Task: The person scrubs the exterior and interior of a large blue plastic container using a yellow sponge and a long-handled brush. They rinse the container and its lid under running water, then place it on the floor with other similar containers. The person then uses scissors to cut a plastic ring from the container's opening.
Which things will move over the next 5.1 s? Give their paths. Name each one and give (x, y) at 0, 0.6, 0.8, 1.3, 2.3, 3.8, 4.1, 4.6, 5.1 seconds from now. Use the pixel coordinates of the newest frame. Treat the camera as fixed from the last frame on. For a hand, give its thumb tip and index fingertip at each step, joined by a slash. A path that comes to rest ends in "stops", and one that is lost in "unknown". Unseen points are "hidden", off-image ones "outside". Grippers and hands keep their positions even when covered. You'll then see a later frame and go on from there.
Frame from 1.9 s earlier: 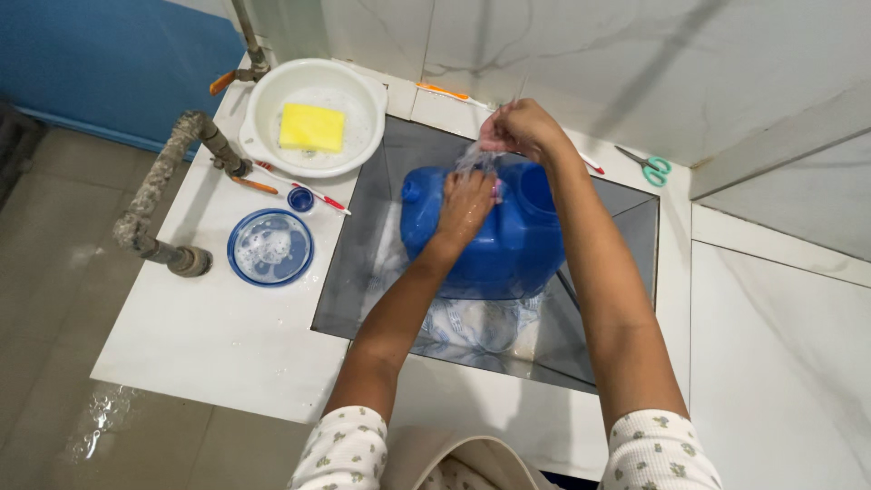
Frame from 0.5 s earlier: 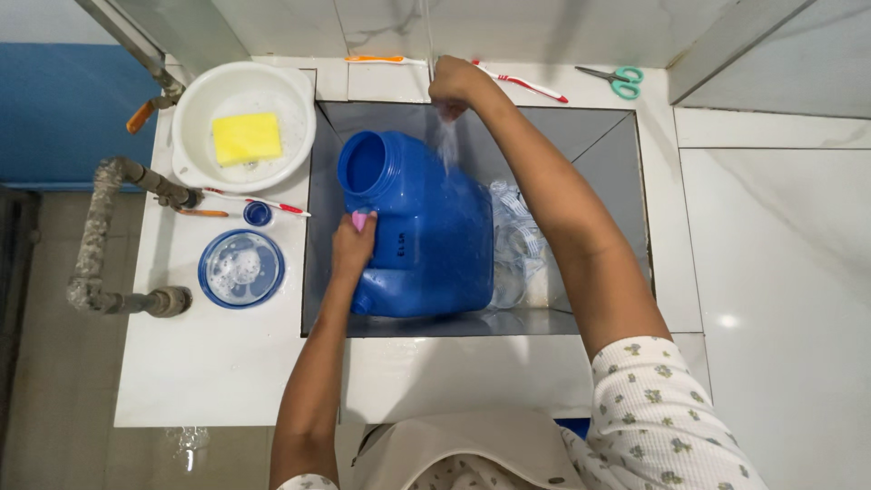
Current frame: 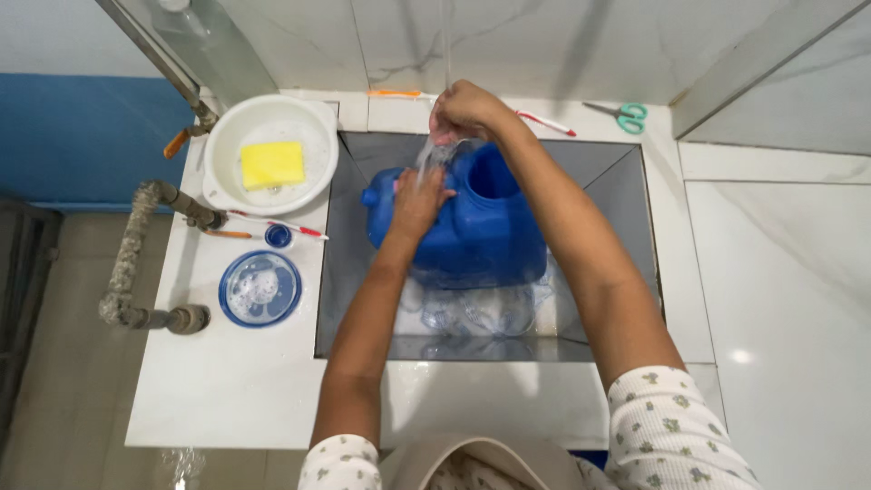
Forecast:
large blue plastic container with pink handle: (460, 222) (459, 232) (467, 242) (407, 157) (382, 166) (471, 226) (462, 224) (457, 222) (474, 206)
left hand: (455, 195)/(440, 176) (463, 225)/(456, 203) (395, 237)/(394, 232) (340, 271)/(368, 269) (215, 307)/(253, 295) (458, 208)/(441, 191) (445, 213)/(429, 202) (434, 214)/(416, 200) (462, 168)/(453, 151)
right hand: (441, 118)/(435, 125) (440, 200)/(426, 161) (444, 201)/(443, 161) outside (465, 26)/outside (464, 182)/(464, 140) (459, 124)/(456, 124) (459, 105)/(454, 110) (458, 96)/(450, 99)

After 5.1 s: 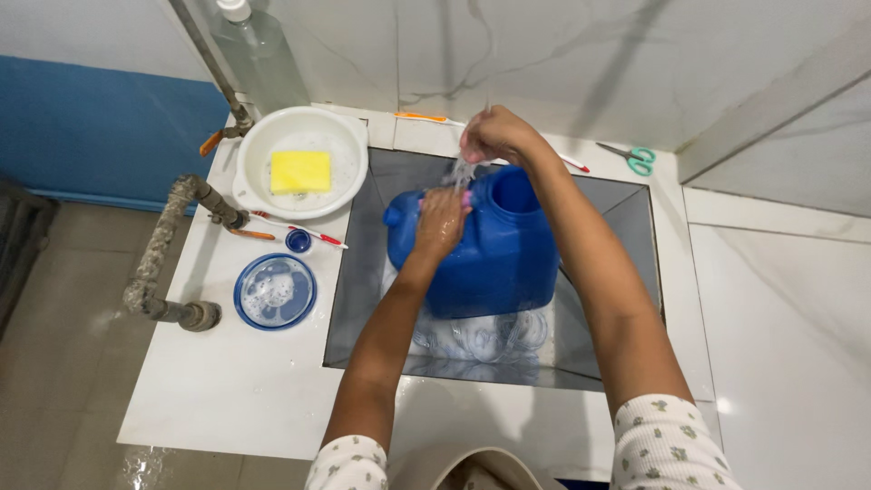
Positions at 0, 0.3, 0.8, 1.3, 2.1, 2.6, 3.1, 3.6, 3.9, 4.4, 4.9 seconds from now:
large blue plastic container with pink handle: (479, 245) (487, 248) (470, 257) (464, 225) (414, 200) (418, 212) (391, 204) (383, 186) (425, 173) (524, 206) (569, 197)
orange valve lever: (252, 234) (252, 234) (252, 234) (252, 234) (252, 234) (252, 234) (252, 234) (252, 234) (252, 234) (252, 234) (261, 194)
left hand: (471, 207)/(464, 190) (491, 212)/(486, 191) (457, 210)/(453, 222) (383, 256)/(394, 258) (296, 309)/(321, 294) (273, 332)/(310, 320) (241, 330)/(270, 313) (244, 327)/(266, 316) (282, 303)/(296, 289) (421, 177)/(400, 127) (250, 176)/(254, 179)
right hand: (474, 141)/(466, 142) (477, 133)/(469, 141) (460, 224)/(447, 182) (451, 151)/(459, 94) outside (482, 6)/(509, 13) (498, 6)/(515, 10) outside (529, 11)/outside (544, 217)/(544, 204) (499, 229)/(500, 217)

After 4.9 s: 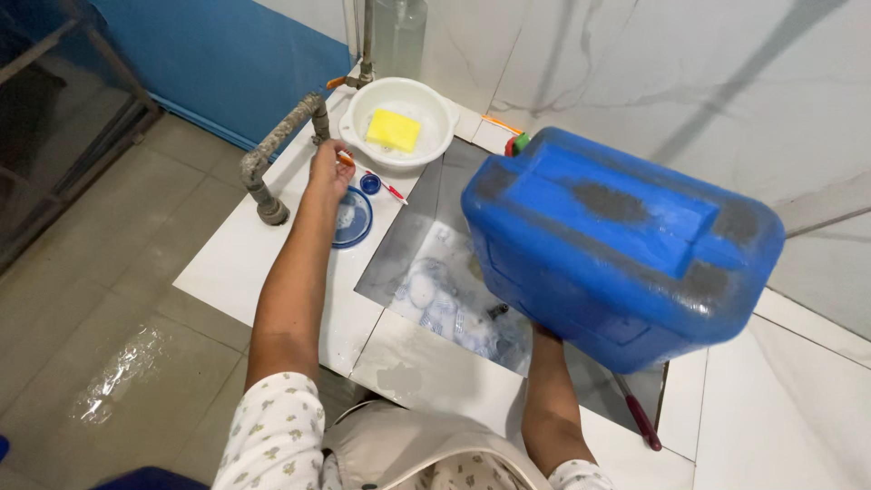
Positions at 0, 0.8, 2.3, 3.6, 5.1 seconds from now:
large blue plastic container with pink handle: (615, 248) (610, 245) (613, 245) (688, 252) (586, 291)
small blue screw cap: (370, 184) (370, 184) (370, 184) (370, 184) (546, 175)
left hand: (340, 141)/(342, 145) (304, 124)/(305, 119) (321, 134)/(293, 116) (456, 206)/(455, 190) (537, 173)/(540, 172)
right hand: (542, 256)/(544, 248) (539, 257)/(542, 250) (538, 257)/(540, 249) (583, 281)/(581, 274) (559, 282)/(571, 273)

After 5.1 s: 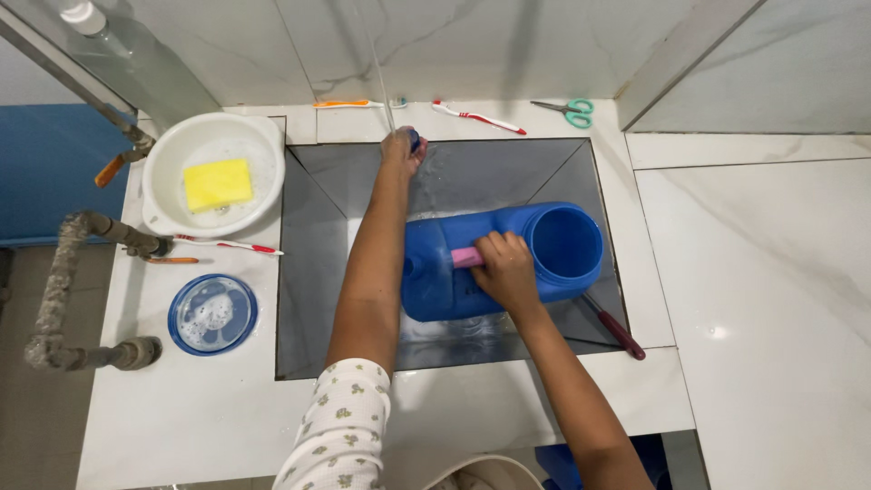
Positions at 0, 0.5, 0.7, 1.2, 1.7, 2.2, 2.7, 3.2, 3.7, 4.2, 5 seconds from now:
large blue plastic container with pink handle: (501, 261) (486, 267) (486, 268) (485, 273) (481, 277) (483, 278) (483, 278) (495, 286) (491, 312) stops
small blue screw cap: (412, 140) (414, 149) (405, 176) (394, 258) (388, 277) (389, 278) (391, 283) (420, 294) (445, 332) stops
translucent round inner lid: (212, 313) (212, 313) (212, 313) (212, 313) (212, 313) (212, 313) (212, 313) (212, 313) (215, 305) (217, 308) (395, 170)
left hand: (412, 130)/(415, 126) (418, 137)/(420, 134) (397, 169)/(401, 173) (406, 249)/(385, 250) (407, 292)/(401, 264) (403, 273)/(392, 257) (410, 284)/(392, 254) (387, 303)/(381, 273) (184, 303)/(187, 295) (193, 295)/(185, 290) (363, 169)/(361, 160)
right hand: (473, 262)/(478, 249) (457, 261)/(462, 251) (460, 257)/(467, 247) (455, 260)/(461, 250) (452, 266)/(457, 259) (454, 268)/(461, 262) (459, 271)/(463, 265) (488, 288)/(493, 278) (478, 269)/(473, 265) (396, 119)/(388, 129) (388, 121)/(384, 132)

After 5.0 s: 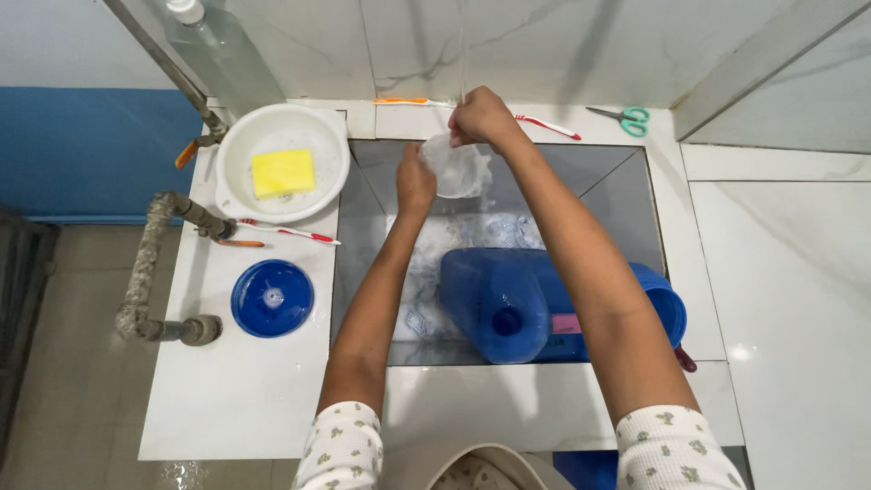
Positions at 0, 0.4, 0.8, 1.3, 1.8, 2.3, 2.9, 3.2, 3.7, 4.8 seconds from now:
translucent round inner lid: (453, 166) (434, 172) (461, 169) (452, 174) (421, 164) (471, 159) (369, 295) (336, 309) (360, 314) (388, 202)
large round blue lid: (272, 298) (272, 298) (272, 298) (272, 298) (272, 298) (272, 298) (272, 298) (272, 298) (272, 298) (452, 174)
left hand: (422, 163)/(420, 154) (454, 175)/(465, 174) (450, 163)/(453, 167) (447, 148)/(448, 143) (431, 156)/(445, 153) (453, 144)/(448, 137) (351, 265)/(359, 256) (325, 273)/(308, 264) (358, 281)/(341, 265) (410, 165)/(411, 176)

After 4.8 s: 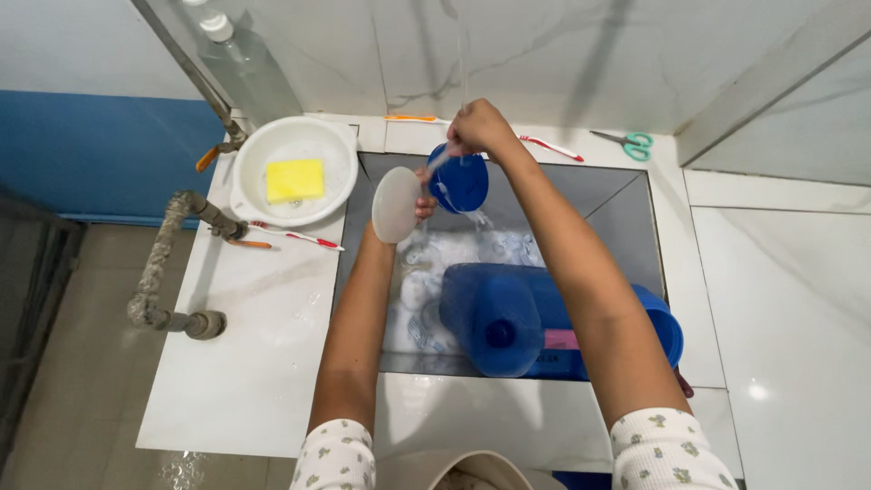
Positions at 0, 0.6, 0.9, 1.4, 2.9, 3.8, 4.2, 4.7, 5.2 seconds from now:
translucent round inner lid: (395, 204) (400, 200) (418, 251) (435, 246) (417, 220) (434, 236) (451, 207) (491, 148) hidden
large round blue lid: (457, 180) (452, 176) (442, 156) (448, 163) (464, 130) (462, 128) (447, 138) (570, 150) (469, 148)
left hand: (419, 171)/(419, 181) (434, 168)/(431, 170) (439, 203)/(448, 191) (448, 184)/(448, 171) (418, 169)/(412, 169) (427, 219)/(438, 231) (447, 180)/(452, 173) (472, 143)/(467, 128) (439, 137)/(434, 116)
right hand: (458, 124)/(452, 136) (456, 125)/(448, 132) (457, 120)/(451, 130) (459, 123)/(451, 131) (469, 182)/(448, 166) (465, 185)/(448, 172) (458, 192)/(441, 174) (583, 142)/(582, 141) (461, 193)/(455, 186)

